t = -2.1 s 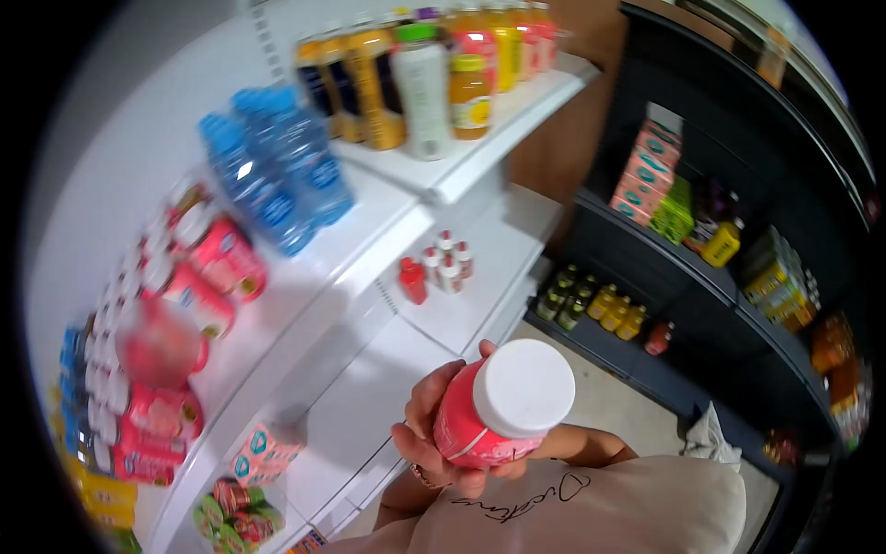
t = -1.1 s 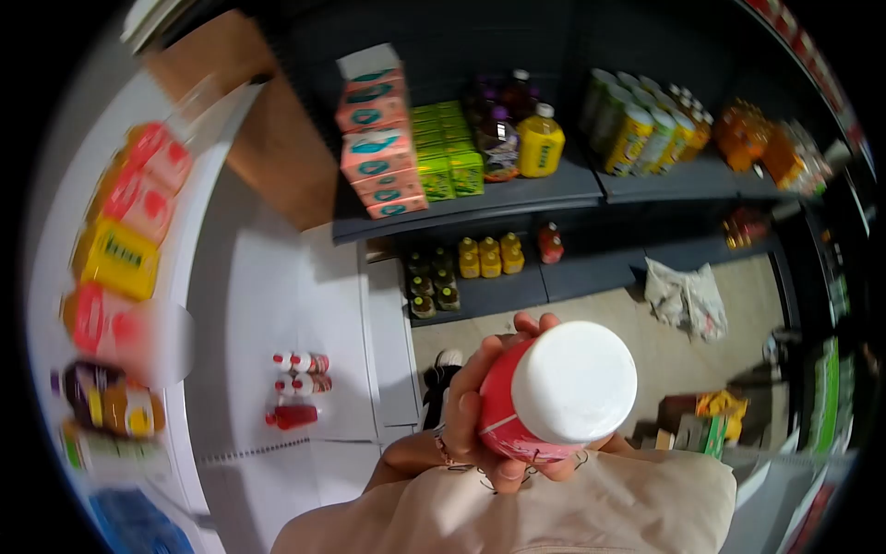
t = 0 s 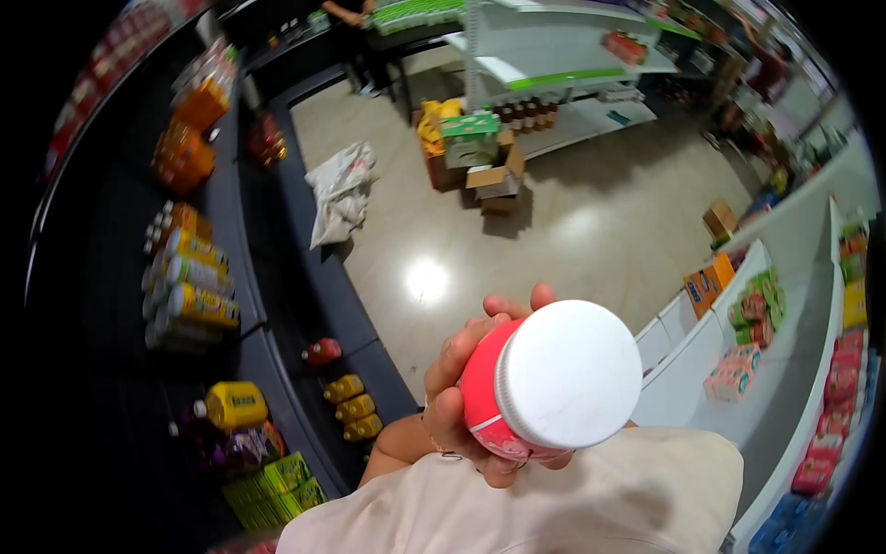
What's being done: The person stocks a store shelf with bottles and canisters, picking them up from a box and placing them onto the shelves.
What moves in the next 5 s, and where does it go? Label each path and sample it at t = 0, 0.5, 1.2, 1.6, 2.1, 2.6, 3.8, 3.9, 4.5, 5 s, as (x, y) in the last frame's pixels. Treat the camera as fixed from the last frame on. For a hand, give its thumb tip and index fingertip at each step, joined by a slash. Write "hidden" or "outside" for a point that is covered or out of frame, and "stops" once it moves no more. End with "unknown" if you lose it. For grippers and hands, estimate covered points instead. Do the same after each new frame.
pink drink bottle with white cap: (544, 384) (688, 249) (729, 172) (700, 103) (631, 107) (629, 66) outside outside outside outside
left hand: (489, 414)/(488, 324) (638, 276)/(640, 210) (722, 201)/(701, 141) (698, 120)/(683, 85) (638, 120)/(619, 97) (635, 77)/(616, 62) (601, 1)/outside outside outside outside
right hand: (491, 456)/(555, 309) (658, 286)/(709, 210) (718, 201)/(729, 176) (703, 111)/(709, 105) (635, 119)/(636, 112) (633, 83)/(637, 63) (608, 9)/outside (602, 3)/outside outside outside

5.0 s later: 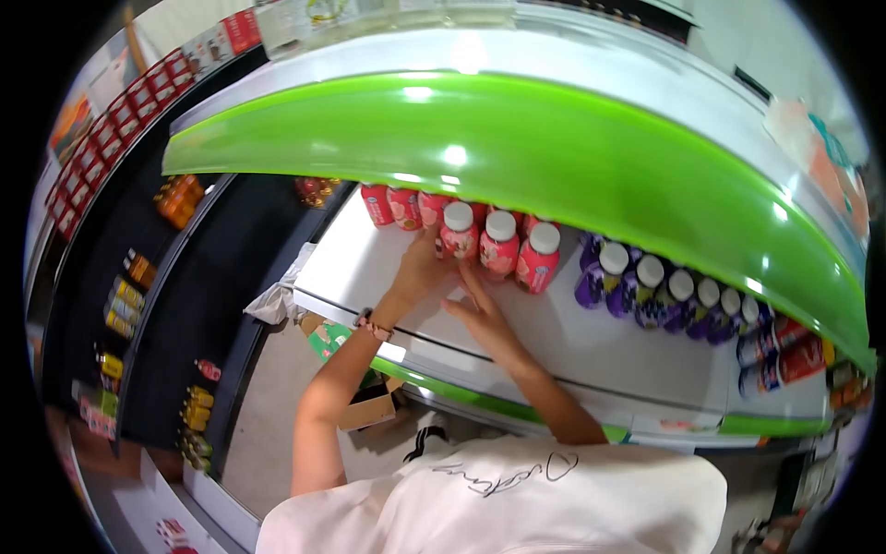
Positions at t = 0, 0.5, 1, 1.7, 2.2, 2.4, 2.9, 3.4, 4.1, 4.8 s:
left hand: (460, 256)/(445, 219) (383, 401)/(379, 363) outside/(241, 543) outside outside outside unknown
right hand: (445, 302)/(464, 258) (396, 396)/(368, 370) outside/(240, 553) outside outside outside unknown

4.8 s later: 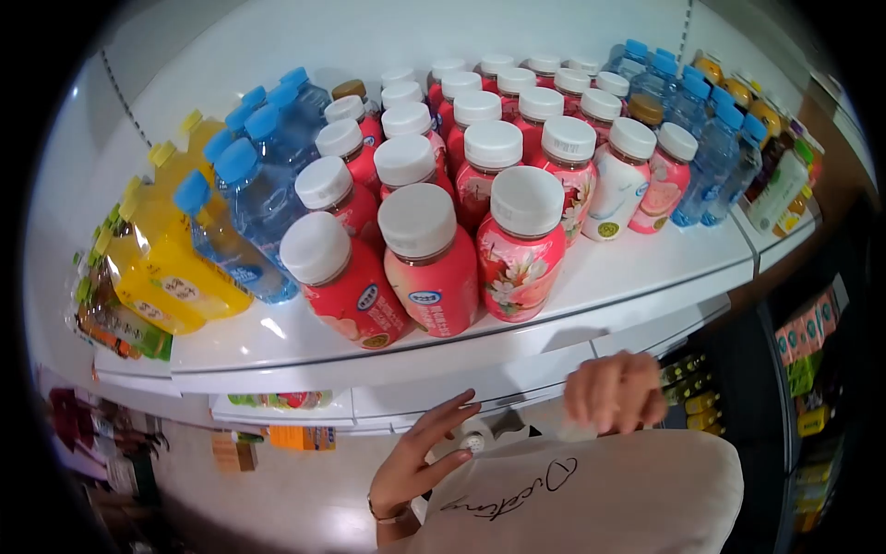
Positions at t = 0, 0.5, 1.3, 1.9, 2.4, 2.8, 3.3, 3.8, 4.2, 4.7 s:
pink drink bottle with white cap: (522, 249) (546, 271) outside hidden hidden hidden hidden hidden hidden hidden
left hand: (468, 450)/(471, 398) (576, 431)/(507, 343) outside unknown
right hand: (628, 420)/(609, 421) (533, 349)/(566, 236) outside unknown

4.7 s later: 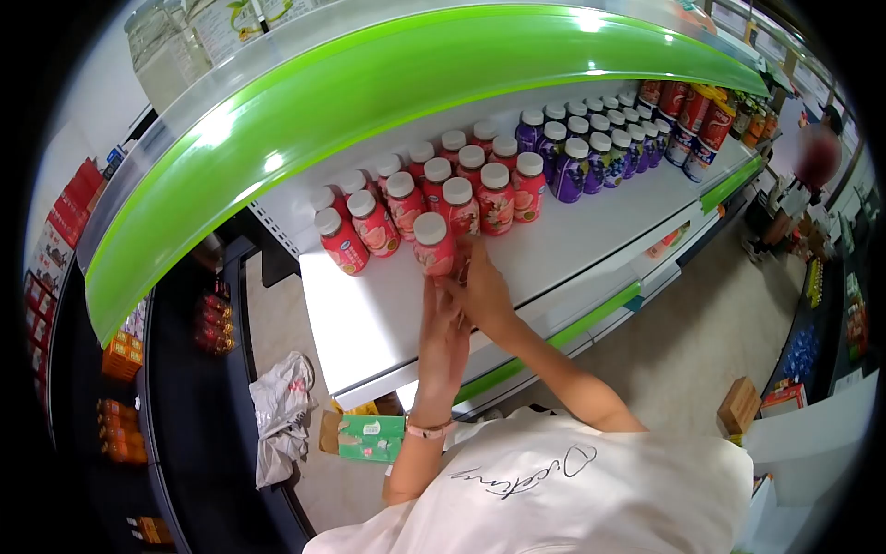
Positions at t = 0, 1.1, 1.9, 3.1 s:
pink drink bottle with white cap: (435, 247) (424, 221) stops
left hand: (453, 300)/(441, 265) outside unknown
right hand: (440, 275)/(459, 237) (474, 433)/(465, 455) outside outside

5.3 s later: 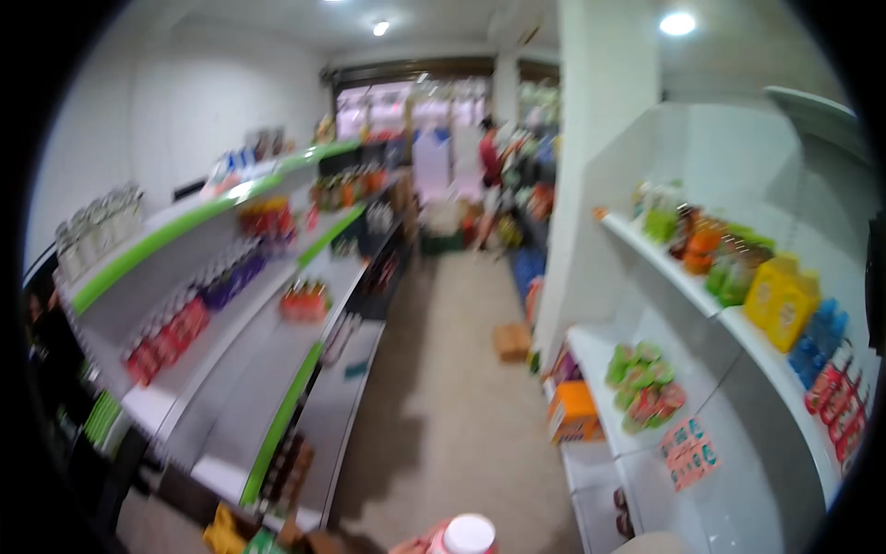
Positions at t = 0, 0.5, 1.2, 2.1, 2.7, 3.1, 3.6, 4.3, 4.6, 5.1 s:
pink drink bottle with white cap: (465, 537) (359, 462) (252, 405) (151, 370) stops
left hand: outside/(421, 551) (394, 515)/(340, 468) (278, 435)/(251, 429) (171, 394)/(154, 391) (173, 375)/(154, 379) (174, 364)/(149, 369) (373, 325)/(368, 304) (596, 417)/(608, 398) (591, 416)/(602, 400) (712, 433)/(728, 416)
right hand: outside/(438, 514) (390, 489)/(365, 460) (263, 422)/(255, 410) (159, 378)/(161, 380) (179, 372)/(176, 381) (277, 361)/(274, 367) (383, 349)/(366, 359) (604, 405)/(577, 410) (607, 402)/(599, 394) (752, 419)/(760, 411)

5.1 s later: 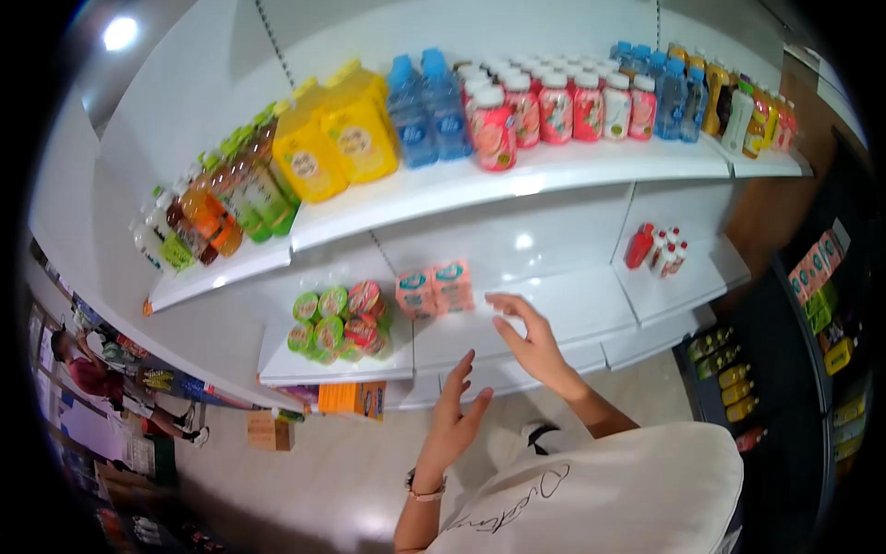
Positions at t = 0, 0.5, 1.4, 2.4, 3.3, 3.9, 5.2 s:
pink drink bottle with white cap: (493, 130) (486, 140) outside hidden hidden hidden hidden
left hand: (486, 391)/(468, 351) (502, 158)/(466, 134) outside unknown
right hand: (497, 318)/(490, 295) (501, 177)/(508, 132) outside unknown

